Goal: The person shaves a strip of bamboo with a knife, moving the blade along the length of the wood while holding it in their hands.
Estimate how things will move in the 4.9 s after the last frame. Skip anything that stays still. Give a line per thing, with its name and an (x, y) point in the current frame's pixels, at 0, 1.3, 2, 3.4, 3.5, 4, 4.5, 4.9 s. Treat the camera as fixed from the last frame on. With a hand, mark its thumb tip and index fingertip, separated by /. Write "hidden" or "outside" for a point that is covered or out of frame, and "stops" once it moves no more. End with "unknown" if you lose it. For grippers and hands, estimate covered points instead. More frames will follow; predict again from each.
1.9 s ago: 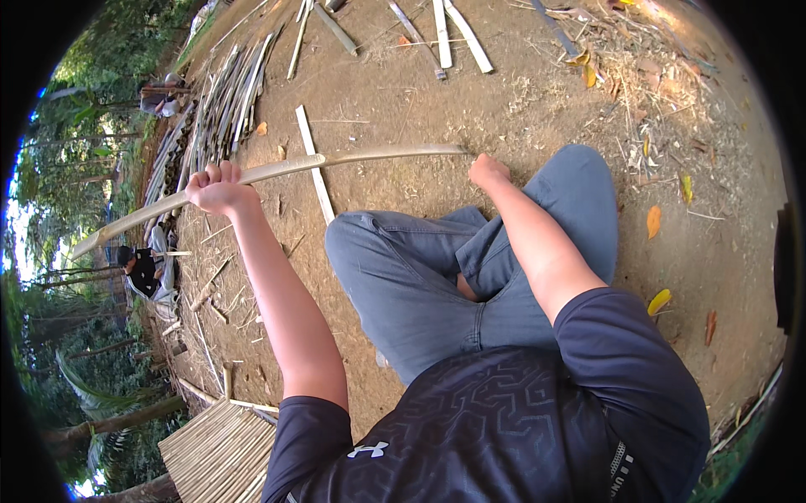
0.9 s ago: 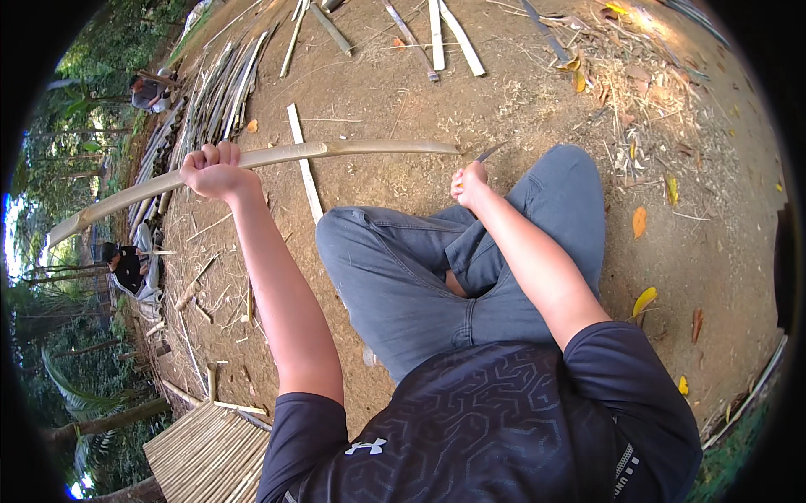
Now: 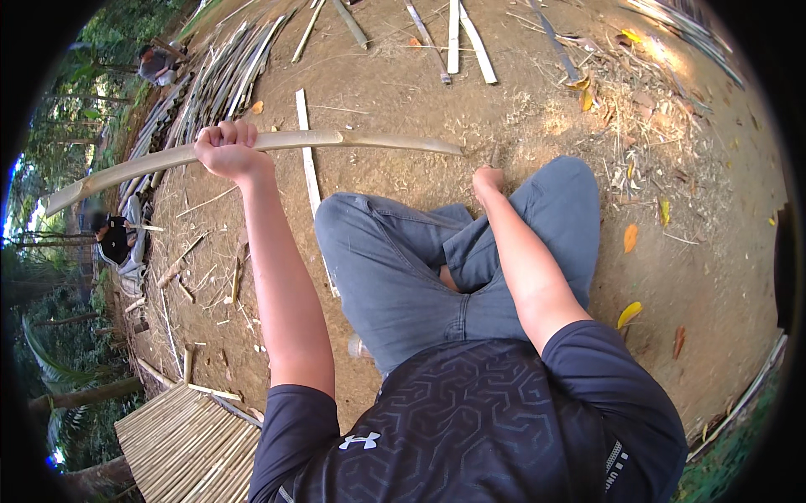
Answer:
long split bamboo strip: (283, 140) (264, 152) (248, 176) (242, 175) (248, 168) (247, 157) (249, 146) (249, 145)
yellow-handled knife: (487, 166) (455, 172) (428, 188) (476, 147) (501, 147) (510, 126) (572, 108) (607, 113)
left hand: (201, 147)/(212, 159) (183, 154)/(194, 165) (176, 186)/(187, 196) (174, 182)/(185, 193) (177, 181)/(187, 192) (169, 171)/(179, 182) (169, 143)/(179, 156) (171, 141)/(181, 156)
right hand: (480, 168)/(478, 179) (459, 178)/(456, 186) (438, 187)/(446, 198) (496, 148)/(501, 149) (519, 148)/(522, 147) (517, 129)/(520, 131) (570, 120)/(571, 122) (591, 118)/(590, 127)

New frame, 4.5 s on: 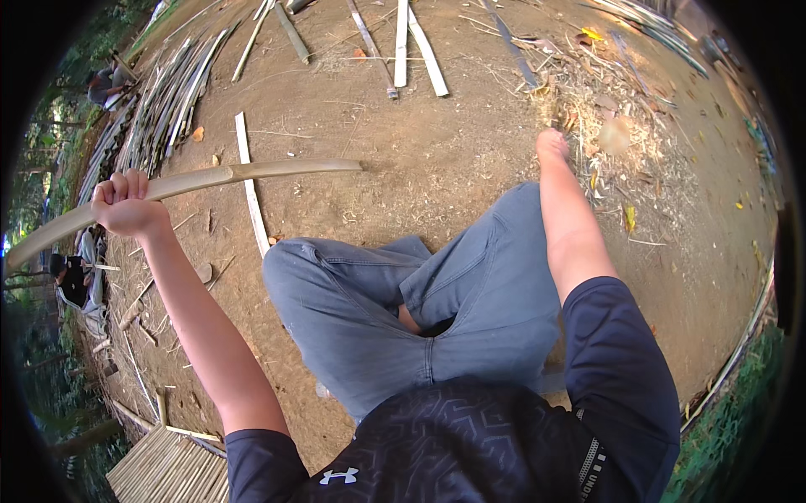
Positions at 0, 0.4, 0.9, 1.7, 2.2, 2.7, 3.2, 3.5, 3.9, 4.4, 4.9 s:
long split bamboo strip: (189, 181) (188, 182) (189, 172) (253, 185) (251, 184) (248, 184) (238, 198) stops
yellow-handled knife: (550, 121) (588, 128) (555, 94) (404, 144) (400, 167) (398, 163) (387, 174) (395, 172) (406, 170) (407, 171) (415, 162)
left hand: (100, 187)/(112, 202) (101, 185)/(114, 203) (114, 153)/(123, 175) (163, 184)/(181, 196) (156, 184)/(173, 199) (154, 188)/(170, 201) (156, 199)/(169, 212) (155, 200)/(169, 212) (157, 210)/(170, 220) (160, 206)/(171, 216) (161, 204)/(174, 214)
right hand: (548, 134)/(547, 134) (571, 133)/(568, 142) (548, 113)/(541, 117) (420, 170)/(425, 162) (419, 177)/(422, 184) (412, 176)/(418, 186) (398, 181)/(408, 186) (412, 180)/(419, 189) (413, 181)/(422, 185) (418, 177)/(427, 180) (430, 172)/(440, 172)

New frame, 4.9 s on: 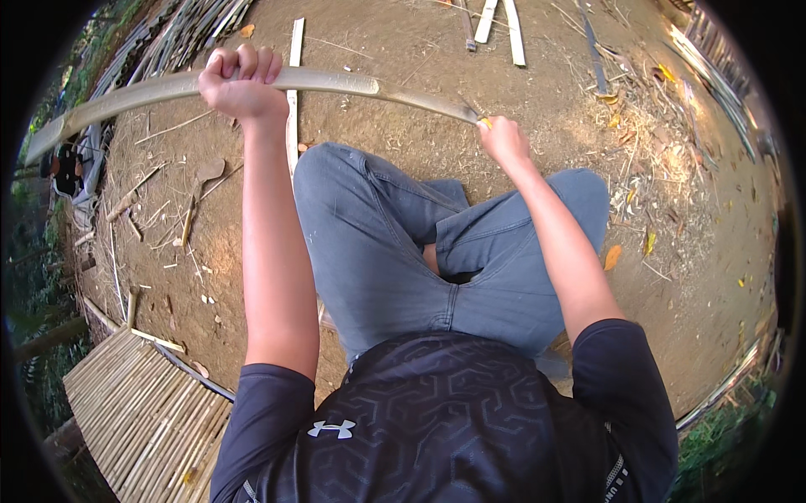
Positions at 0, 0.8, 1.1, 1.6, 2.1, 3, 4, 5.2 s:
long split bamboo strip: (309, 78) (313, 76) (338, 68) (325, 80) (326, 68) (358, 43) (371, 32) (354, 40)
yellow-handled knife: (476, 113) (500, 131) (508, 133) (499, 129) (445, 117) (456, 86) (453, 70) (431, 63)
left hand: (216, 60)/(228, 75) (221, 52)/(233, 69) (230, 48)/(244, 67) (231, 50)/(245, 70) (230, 39)/(243, 62) outside/(268, 25) outside/(290, 6) outside/(274, 17)
right hand: (488, 127)/(495, 131) (507, 140)/(510, 142) (504, 139)/(506, 138) (497, 137)/(500, 142) (459, 138)/(463, 137) (476, 103)/(477, 125) (475, 91)/(482, 117) (459, 83)/(468, 98)

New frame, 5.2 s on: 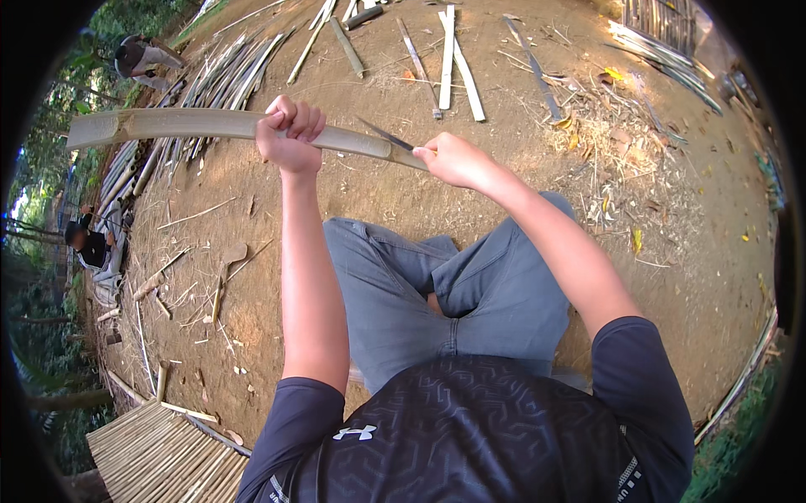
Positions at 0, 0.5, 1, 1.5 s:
yellow-handled knife: (398, 142) (428, 152) (429, 156) (438, 158)
right hand: (421, 153)/(433, 163) (447, 160)/(461, 169) (450, 167)/(460, 179) (452, 165)/(466, 178)

